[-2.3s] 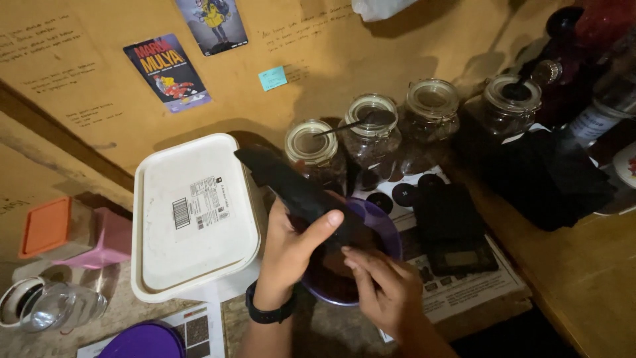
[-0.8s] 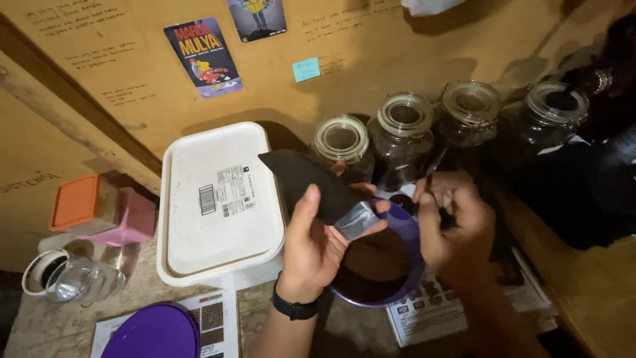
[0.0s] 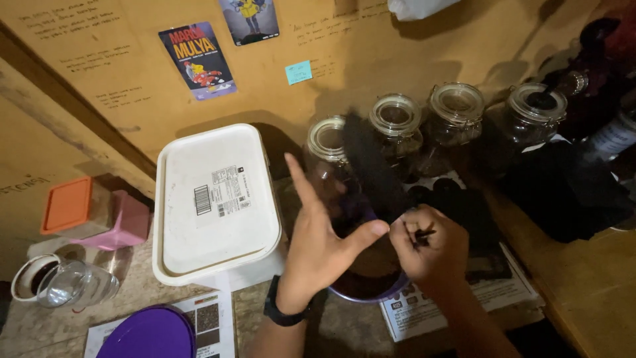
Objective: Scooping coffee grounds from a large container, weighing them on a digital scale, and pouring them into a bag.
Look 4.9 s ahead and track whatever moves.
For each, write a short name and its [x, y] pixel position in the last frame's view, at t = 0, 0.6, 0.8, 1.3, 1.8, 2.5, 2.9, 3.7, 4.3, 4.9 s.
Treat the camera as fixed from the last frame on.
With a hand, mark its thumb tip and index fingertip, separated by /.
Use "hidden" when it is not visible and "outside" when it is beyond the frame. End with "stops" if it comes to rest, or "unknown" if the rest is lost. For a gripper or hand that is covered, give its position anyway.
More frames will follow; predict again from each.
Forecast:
black foil-lined pouch: [376, 171] [384, 229] [382, 225] [357, 215] [356, 220] [358, 223] [357, 223] [354, 225] [354, 221] [356, 227]
long black spoon: [421, 236] [434, 256] [436, 251] [396, 234] hidden hidden [380, 271] [390, 270] [414, 256] [427, 248]
left hand: [384, 223]/[284, 155] [384, 257]/[397, 200] [385, 258]/[391, 199] [367, 240]/[350, 178] [365, 248]/[354, 183] [362, 254]/[357, 186] [360, 251]/[359, 191] [358, 251]/[358, 201] [358, 247]/[355, 191] [353, 249]/[360, 203]
right hand: [400, 224]/[405, 236] [406, 255]/[416, 270] [402, 250]/[424, 268] [409, 226]/[400, 234] [380, 267]/[379, 270] [382, 276]/[376, 269] [392, 279]/[386, 270] [414, 271]/[406, 265] [434, 257]/[429, 253] [476, 246]/[471, 249]

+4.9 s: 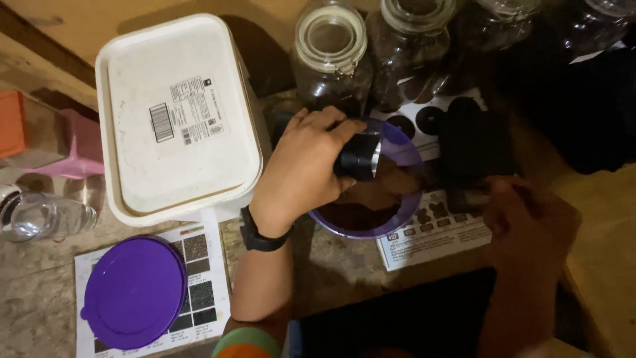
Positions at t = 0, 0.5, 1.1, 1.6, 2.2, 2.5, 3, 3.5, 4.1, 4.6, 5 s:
black foil-lined pouch: [356, 156] [375, 157] [367, 141] [369, 143] [369, 143] [372, 144] [372, 146] [377, 150] [375, 153] [367, 152] [364, 164]
long black spoon: [442, 184] [412, 165] [403, 148] [406, 150] [406, 148] [406, 150] [406, 151] [412, 158] [412, 160] [408, 158] [408, 173]
purple bowl of coffee grounds: [366, 179] [366, 179] [366, 179] [371, 182] [378, 170] [380, 169] [380, 169] [380, 169] [380, 169] [380, 169] [376, 177]
left hand: [351, 182]/[363, 126] [377, 194]/[375, 121] [375, 182]/[363, 105] [378, 184]/[366, 105] [378, 183]/[366, 104] [379, 185]/[367, 105] [381, 185]/[370, 104] [383, 190]/[376, 108] [384, 193]/[379, 110] [376, 192]/[372, 109] [365, 195]/[383, 128]
right hand: [498, 179]/[490, 182] [426, 175]/[419, 165] [364, 262]/[342, 246] [353, 245]/[340, 233] [391, 223]/[394, 231] [364, 233]/[365, 198] [329, 280]/[316, 238] [365, 300]/[357, 298] [381, 288]/[370, 289] [378, 304]/[366, 294] [383, 245]/[373, 234]

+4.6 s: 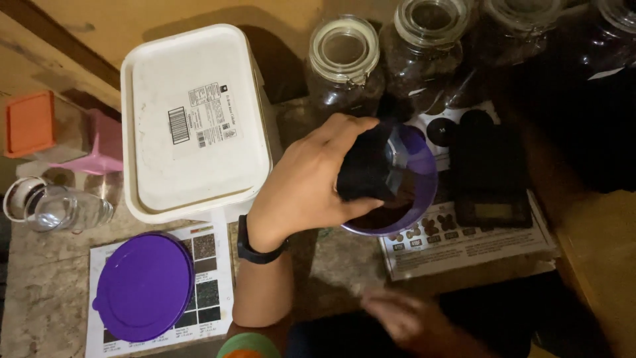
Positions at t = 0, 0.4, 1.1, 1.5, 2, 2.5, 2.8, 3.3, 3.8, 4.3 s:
black foil-lined pouch: [370, 164] [366, 175] [380, 187] [373, 178] [372, 172] [371, 168] [370, 167] [370, 169] [373, 174] [376, 172]
long black spoon: [409, 171] [409, 186] [409, 208] [405, 202] [459, 192] [397, 210] [396, 220] [396, 226] [441, 206] [473, 195]
purple bowl of coffee grounds: [384, 180] [380, 187] [379, 200] stops
left hand: [377, 203]/[375, 123] [365, 205]/[385, 142] [382, 218]/[408, 154] [374, 214]/[396, 144] [373, 207]/[390, 141] [371, 202]/[386, 133] [371, 202]/[383, 132] [370, 205]/[384, 133] [373, 203]/[388, 144] [375, 199]/[388, 141]
right hand: [377, 315]/[366, 304] [386, 256]/[376, 244] [408, 209]/[414, 203] [436, 253]/[423, 219] [545, 226]/[511, 213] [402, 226]/[394, 216] [402, 227]/[401, 214] [409, 228]/[408, 220] [496, 206]/[490, 204] [550, 205]/[544, 206]

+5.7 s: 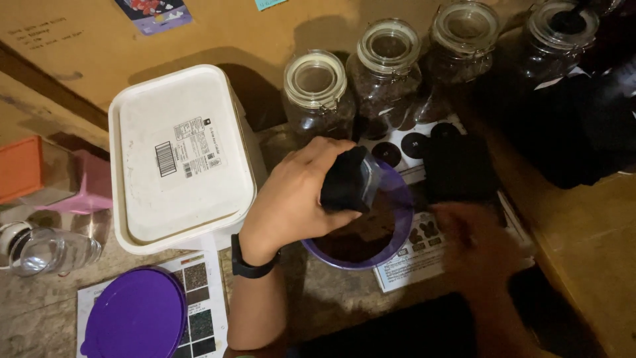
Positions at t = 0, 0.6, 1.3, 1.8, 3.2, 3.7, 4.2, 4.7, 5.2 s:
black foil-lined pouch: [350, 180] [349, 180] [350, 182] [351, 182] [377, 176] [470, 183] [510, 167] [486, 160] [479, 160]
long black spoon: [422, 210] [390, 232] [427, 215] [445, 193] [395, 220] [388, 219] [381, 218] stops
left hand: [356, 215]/[354, 145] [356, 214]/[355, 146] [354, 212]/[358, 152] [356, 212]/[361, 149] [406, 202]/[374, 155] [534, 231]/[482, 151] [553, 188]/[509, 137] [501, 177]/[476, 142] [475, 171]/[459, 148]
right hand: [446, 217]/[439, 209] [399, 231]/[400, 229] [475, 208]/[473, 207] [508, 186]/[499, 187] [400, 233]/[414, 214] [478, 215]/[480, 215] [516, 178]/[516, 175] [490, 179]/[498, 172] [492, 181]/[492, 179]

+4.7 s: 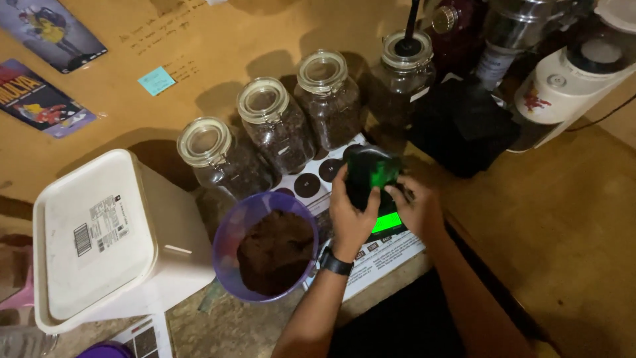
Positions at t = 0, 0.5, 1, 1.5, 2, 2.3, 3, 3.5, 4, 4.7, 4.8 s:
black foil-lined pouch: [371, 176] [367, 177] [368, 180] [369, 179] [369, 179] [366, 180] [366, 183] [370, 182] [369, 194] [259, 265] [253, 263]
left hand: [378, 189]/[348, 165] [363, 188]/[346, 171] [352, 188]/[344, 172] [348, 199]/[345, 174] [348, 201]/[342, 173] [344, 196]/[331, 171] [377, 195]/[327, 173] [405, 183]/[329, 170] [402, 195]/[343, 174] [264, 281]/[251, 224] [257, 282]/[245, 223]
right hand: [387, 190]/[393, 183] [384, 193]/[385, 190] [387, 190]/[390, 181] [397, 189]/[393, 178] [404, 190]/[395, 179] [414, 190]/[403, 176] [415, 195]/[410, 180] [414, 193]/[410, 180] [416, 189]/[413, 177] [420, 192]/[433, 166] [418, 190]/[428, 166]

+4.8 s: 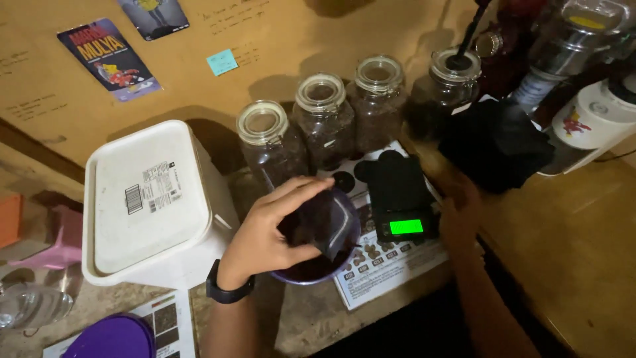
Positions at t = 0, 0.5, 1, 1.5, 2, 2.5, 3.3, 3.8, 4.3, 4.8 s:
black foil-lined pouch: [326, 223] [291, 206] [292, 209] [299, 201] [314, 207] [302, 202] stops
long black spoon: [356, 246] [356, 246] [348, 247] [372, 215] [325, 212] [346, 203] [344, 201] [344, 198] [343, 201] [341, 202]
left hand: [322, 245]/[329, 180] [292, 231]/[302, 169] [293, 235]/[302, 170] [293, 228]/[305, 168] [308, 231]/[323, 172] [299, 229]/[306, 166] [301, 229]/[306, 165] stops
right hand: [452, 196]/[464, 174] [384, 242]/[384, 218] [367, 252]/[355, 240] [434, 231]/[423, 232] [335, 216]/[331, 211] [389, 203]/[386, 201] [381, 206]/[378, 201] [382, 205]/[377, 201] [378, 208]/[374, 205] [376, 210]/[371, 207]

